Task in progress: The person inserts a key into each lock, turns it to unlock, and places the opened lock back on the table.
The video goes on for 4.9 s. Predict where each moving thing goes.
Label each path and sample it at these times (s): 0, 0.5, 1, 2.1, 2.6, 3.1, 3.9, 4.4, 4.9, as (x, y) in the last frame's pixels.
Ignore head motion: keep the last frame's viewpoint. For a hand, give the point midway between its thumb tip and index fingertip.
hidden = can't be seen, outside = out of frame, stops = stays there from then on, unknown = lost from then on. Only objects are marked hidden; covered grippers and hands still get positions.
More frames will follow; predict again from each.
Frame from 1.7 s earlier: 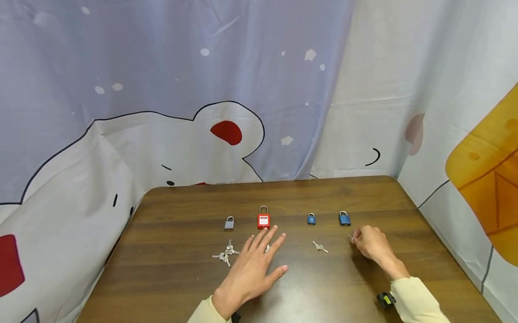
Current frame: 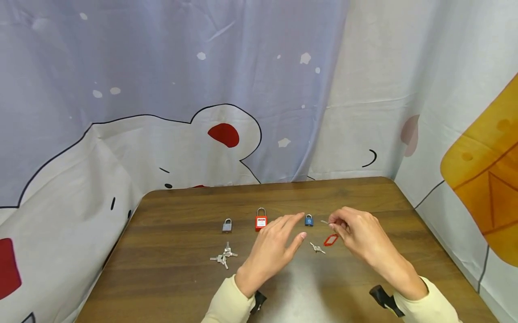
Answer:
key with red tag: (331, 235) (324, 233) (308, 236) (296, 242) (298, 244) (305, 249) (342, 238) (356, 242) (364, 242)
left hand: (302, 222) (296, 224) (290, 225) (283, 233) (281, 235) (284, 228) (321, 205) (335, 206) (341, 204)
right hand: (326, 225) (314, 223) (299, 226) (290, 236) (291, 241) (300, 244) (337, 234) (351, 237) (358, 237)

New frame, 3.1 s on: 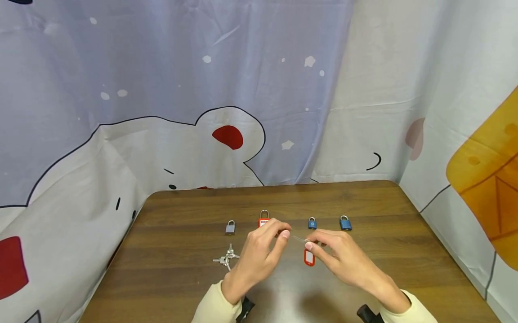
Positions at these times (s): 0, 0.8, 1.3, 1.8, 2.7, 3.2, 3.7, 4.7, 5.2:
key with red tag: (308, 251) (346, 241) (360, 245) (368, 246) (370, 253) (372, 256) (372, 256) (368, 250) (358, 240)
larger blue padlock: (346, 223) (346, 223) (346, 223) (346, 223) (346, 223) (348, 221) (350, 223) (347, 219) (343, 212)
left hand: (287, 230) (324, 208) (339, 209) (345, 207) (341, 219) (345, 223) (345, 225) (342, 223) (341, 214)
right hand: (303, 246) (340, 236) (354, 240) (362, 240) (365, 246) (367, 249) (367, 249) (364, 245) (354, 235)

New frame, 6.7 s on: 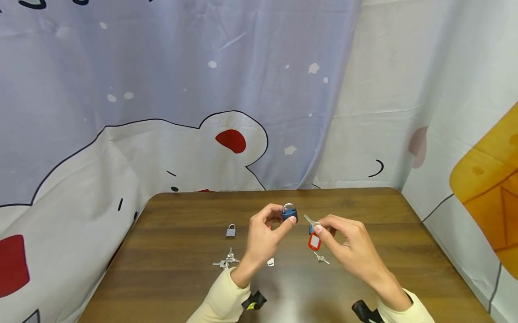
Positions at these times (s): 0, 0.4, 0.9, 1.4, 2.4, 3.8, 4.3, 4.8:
key with red tag: (314, 235) (305, 237) (297, 242) (290, 244) (288, 248) (293, 252) (289, 252) (284, 258)
larger blue padlock: (290, 214) (278, 214) (269, 214) (268, 217) (279, 225) (281, 227) (280, 228) (285, 236)
left hand: (289, 215) (277, 215) (267, 213) (264, 215) (278, 224) (281, 227) (279, 228) (284, 237)
right hand: (310, 229) (301, 230) (292, 235) (284, 236) (285, 237) (286, 241) (296, 233) (297, 231)

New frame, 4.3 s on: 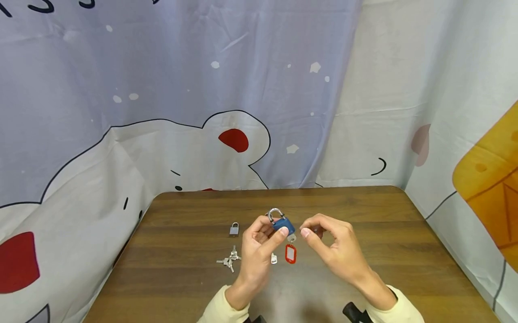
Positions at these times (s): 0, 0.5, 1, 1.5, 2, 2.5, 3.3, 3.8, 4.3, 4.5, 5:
key with red tag: (291, 249) (288, 254) (284, 253) (284, 250) (278, 251) (275, 251) (271, 251) (271, 243) (288, 241) (302, 242) (326, 241)
larger blue padlock: (282, 225) (288, 233) (291, 243) (292, 240) (293, 239) (292, 240) (285, 238) (280, 231) (291, 219) (300, 218) (325, 219)
left hand: (282, 225) (286, 233) (288, 241) (288, 238) (285, 238) (284, 239) (277, 235) (275, 230) (289, 221) (298, 220) (322, 220)
right hand: (299, 230) (299, 227) (291, 235) (292, 235) (297, 233) (300, 235) (304, 231) (306, 241) (323, 242) (331, 243) (345, 245)

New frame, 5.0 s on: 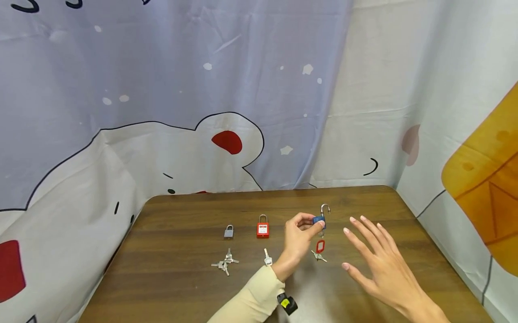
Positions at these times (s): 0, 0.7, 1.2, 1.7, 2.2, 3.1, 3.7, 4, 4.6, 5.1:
key with red tag: (321, 242) (340, 236) (341, 238) (342, 242) (343, 242) (354, 246) stops
larger blue padlock: (320, 220) (339, 216) (341, 221) (342, 225) (344, 227) stops
left hand: (317, 221) (335, 216) (338, 221) (340, 227) (341, 229) (336, 214) (329, 214) (317, 214) (292, 222) (280, 228)
right hand: (340, 246) (347, 244) (347, 249) (348, 251) (351, 253) (346, 248) (338, 239) (332, 236) (321, 229) (317, 226)

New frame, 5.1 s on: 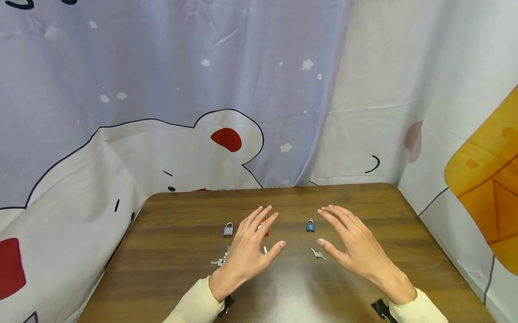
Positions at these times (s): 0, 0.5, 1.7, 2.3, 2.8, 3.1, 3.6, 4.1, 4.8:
pair of small silver keys: (318, 254) (318, 254) (318, 254) (313, 252) (314, 253) (315, 254) (316, 255) (318, 249) (308, 236)
left hand: (278, 226) (272, 233) (266, 239) (268, 244) (273, 252) (274, 255) (274, 256) (274, 253) (276, 239)
right hand: (316, 224) (312, 226) (311, 249) (312, 251) (313, 253) (315, 254) (315, 253) (315, 246) (305, 236)

